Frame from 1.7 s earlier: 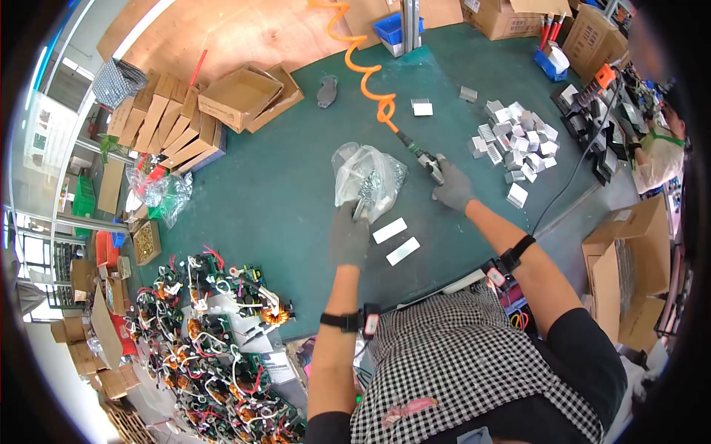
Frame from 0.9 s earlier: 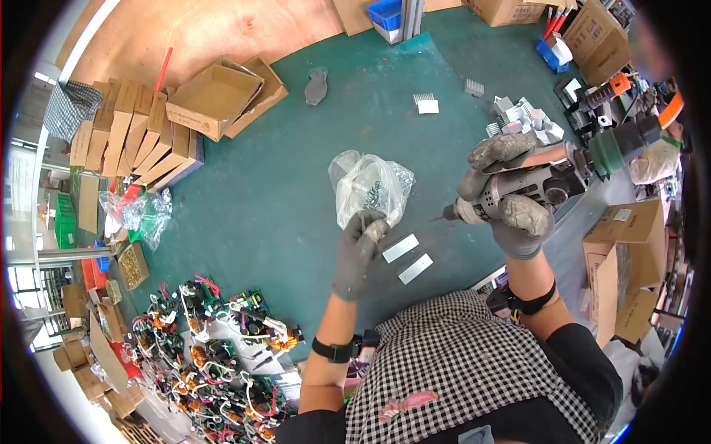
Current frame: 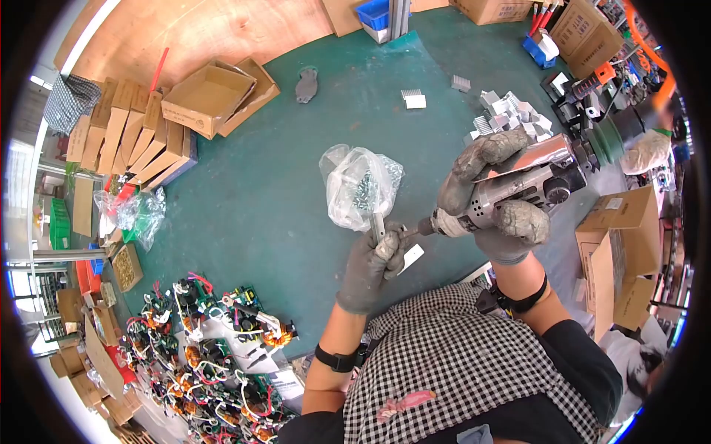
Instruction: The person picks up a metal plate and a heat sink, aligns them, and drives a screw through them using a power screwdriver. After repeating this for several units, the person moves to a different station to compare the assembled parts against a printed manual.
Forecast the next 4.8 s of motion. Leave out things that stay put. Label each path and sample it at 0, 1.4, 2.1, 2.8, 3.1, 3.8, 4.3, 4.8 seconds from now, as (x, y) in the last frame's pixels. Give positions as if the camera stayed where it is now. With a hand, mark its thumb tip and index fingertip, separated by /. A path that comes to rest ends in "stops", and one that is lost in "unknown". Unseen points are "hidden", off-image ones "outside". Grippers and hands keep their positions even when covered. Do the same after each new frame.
pneumatic power screwdriver: (522, 191) (518, 207) (517, 144) (452, 164) (434, 147) (438, 172) stops
clear plastic bag of screws: (361, 186) (361, 186) (361, 186) (372, 165) (377, 106) (365, 95) stops
thin metal plate: (378, 228) hidden (316, 194) (290, 177) stops
left hand: (392, 234)/(402, 233) (389, 251)/(391, 238) (323, 197)/(308, 182) (364, 163)/(355, 144) (386, 95)/(376, 78) (554, 205)/(556, 180) (498, 277)/(489, 256) (554, 333)/(556, 323)
right hand: (530, 199)/(503, 171) (467, 248)/(455, 180) (468, 183)/(471, 132) (449, 182)/(456, 161) (448, 176)/(457, 152) (542, 291)/(551, 278) (561, 350)/(560, 347) (569, 346)/(566, 342)

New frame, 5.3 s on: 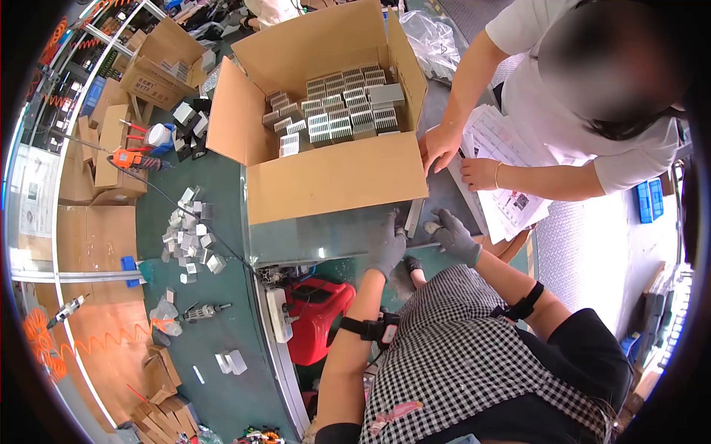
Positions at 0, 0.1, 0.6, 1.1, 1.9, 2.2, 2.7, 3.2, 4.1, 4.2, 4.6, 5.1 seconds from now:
thin metal plate: (199, 374) (199, 374) (199, 374) (199, 374) (199, 374) (199, 374) (198, 373) (193, 359) (194, 353) (193, 353) (197, 352) (205, 346)
thin metal plate: hidden hidden hidden hidden (195, 378) (187, 346) (200, 337) (198, 339) stops
long aluminium heat sink: (414, 216) (414, 216) hidden hidden (200, 378) (192, 362) (197, 356) (197, 356) (197, 355) (196, 355) (200, 353) (205, 349)
left hand: (401, 228)/(395, 213) (408, 232)/(402, 215) (412, 226)/(413, 201) (384, 259)/(376, 245) (204, 382)/(194, 378) (195, 367)/(187, 365) (198, 378)/(195, 379) (191, 368)/(190, 367) (191, 364)/(191, 361) (190, 364)/(191, 361) (195, 363)/(196, 361) (204, 356)/(204, 355)
right hand: (428, 227)/(432, 214) (418, 228)/(425, 211) (430, 234)/(426, 212) (393, 253)/(383, 240) (196, 375)/(193, 373) (187, 344)/(187, 340) (205, 338)/(199, 331) (205, 340)/(197, 332) stops

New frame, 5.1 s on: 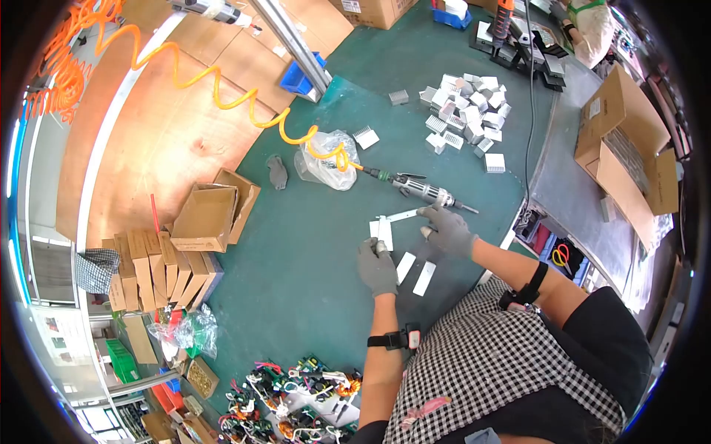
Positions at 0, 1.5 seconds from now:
left hand: (380, 243)/(375, 241) (356, 235)/(352, 232)
right hand: (426, 233)/(422, 215) (384, 233)/(375, 212)

